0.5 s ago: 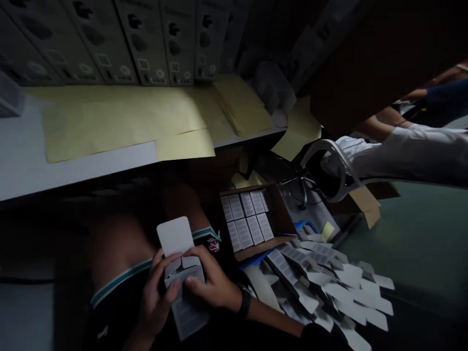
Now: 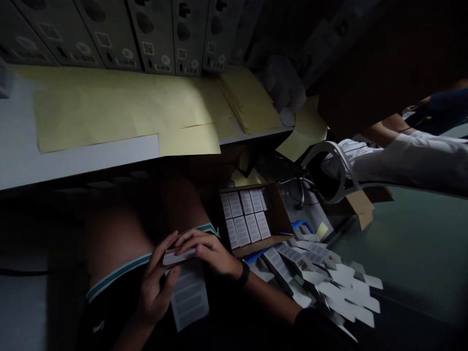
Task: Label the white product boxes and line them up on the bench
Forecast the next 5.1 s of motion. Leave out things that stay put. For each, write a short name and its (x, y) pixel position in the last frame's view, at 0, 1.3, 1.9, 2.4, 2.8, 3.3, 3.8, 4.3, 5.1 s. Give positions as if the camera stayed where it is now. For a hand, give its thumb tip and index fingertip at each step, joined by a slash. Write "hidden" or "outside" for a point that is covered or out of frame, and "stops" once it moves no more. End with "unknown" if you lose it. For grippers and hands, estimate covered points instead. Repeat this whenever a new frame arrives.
white product box: (187, 288) (191, 286) hidden outside outside stops
yellow label sheet: (124, 115) (124, 115) (117, 106) (169, 187) (218, 227) (191, 228) (182, 232) (162, 231) (171, 250)
left hand: (177, 265)/(182, 262) (185, 282)/(188, 269) unknown
right hand: (194, 251)/(179, 252) (197, 277)/(181, 262) (134, 170)/(116, 116) (199, 175)/(190, 167) (235, 231)/(234, 229) (235, 220)/(229, 218) (218, 233)/(219, 238) (204, 232)/(200, 233) (226, 262)/(231, 270)

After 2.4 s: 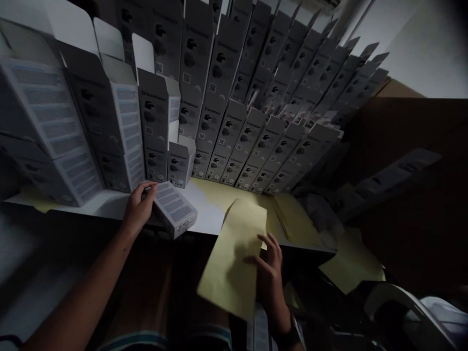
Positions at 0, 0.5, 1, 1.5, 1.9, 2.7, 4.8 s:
yellow label sheet: (234, 258) (260, 318) (242, 303) (228, 304) (215, 295) (208, 324) hidden
left hand: (158, 181)/(157, 183) (225, 309)/(226, 290) (243, 325)/(243, 311) (226, 313)/(226, 299) (214, 312)/(213, 309) unknown
right hand: (252, 259)/(249, 250) (273, 343)/(271, 340) (273, 326)/(266, 322) (250, 339)/(248, 350) (239, 323)/(232, 325) outside unknown

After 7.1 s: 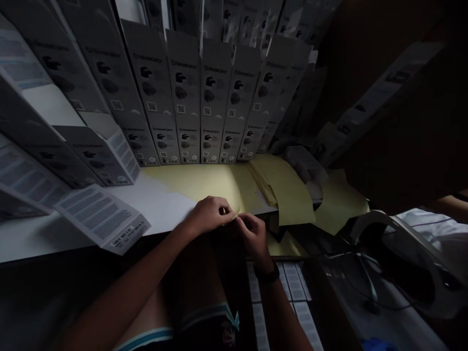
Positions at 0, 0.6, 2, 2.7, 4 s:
left hand: (233, 214)/(229, 220) (231, 213)/(230, 221) (231, 216)/(231, 218) (230, 212)/(230, 215) (191, 264)/(192, 261)
right hand: (235, 218)/(232, 222) (232, 216)/(230, 222) (232, 218)/(229, 223) (235, 218)/(233, 224) (200, 262)/(194, 263)

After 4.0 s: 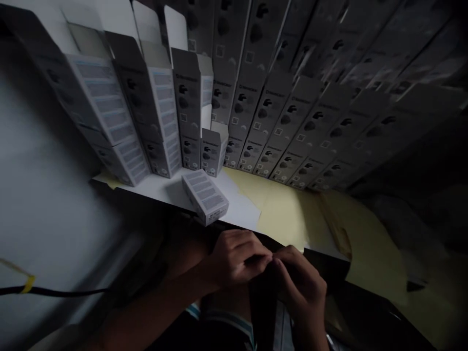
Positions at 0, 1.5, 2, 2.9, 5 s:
white product box: (205, 196) (202, 193) (203, 193) outside hidden
white product box: (192, 93) (192, 93) (192, 93) hidden (236, 263)
left hand: (273, 261)/(273, 259) (216, 214)/(213, 199) (210, 221)/(206, 197) outside/(277, 333) (207, 345)/(181, 259)
right hand: (274, 264)/(271, 261) (216, 211)/(215, 211) (197, 218)/(209, 187) outside (242, 314)/(249, 341)

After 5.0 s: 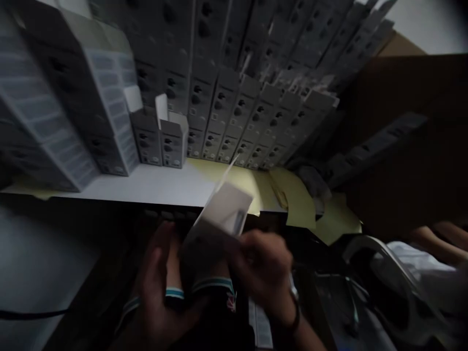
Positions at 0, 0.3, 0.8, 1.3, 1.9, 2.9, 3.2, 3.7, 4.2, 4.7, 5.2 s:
white product box: (216, 229) (220, 302) (219, 306) (224, 311) (202, 310) (212, 309) (218, 305) (209, 245) (196, 180) stops
left hand: (203, 293)/(168, 243) (219, 304)/(206, 266) (220, 300)/(218, 286) (222, 305)/(221, 311) (197, 288)/(197, 280) (207, 293)/(217, 278) (219, 311)/(229, 287) (202, 222)/(199, 210) (190, 172)/(173, 160) (252, 214)/(254, 203) (255, 215)/(251, 215)
right hand: (226, 251)/(232, 265) (248, 293)/(251, 271) (233, 308)/(235, 274) (249, 299)/(242, 261) (209, 285)/(203, 276) (221, 281)/(215, 278) (232, 299)/(226, 287) (263, 229)/(260, 222) (260, 211)/(264, 205) (264, 215)/(265, 218) (259, 216)/(254, 222)

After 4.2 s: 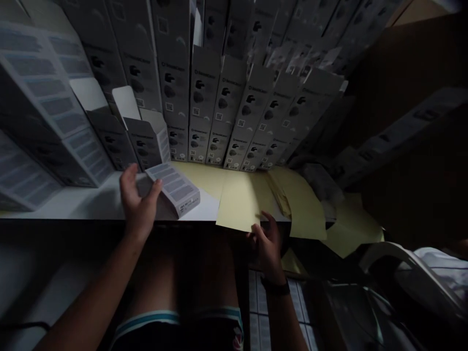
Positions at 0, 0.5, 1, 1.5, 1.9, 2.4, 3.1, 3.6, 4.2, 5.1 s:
left hand: (161, 180)/(139, 166) (244, 226)/(246, 211) (247, 227)/(244, 226) (248, 223)/(243, 229) (243, 213)/(243, 218) (227, 251)/(228, 248) (188, 203)/(188, 190) stops
right hand: (254, 222)/(260, 213) (259, 226)/(261, 229) (253, 227)/(247, 235) (250, 225)/(244, 232) (254, 228)/(250, 242) (234, 255)/(231, 258) (200, 207)/(195, 207) (195, 203)/(189, 201) (195, 206)/(191, 205) (191, 200)/(189, 200)

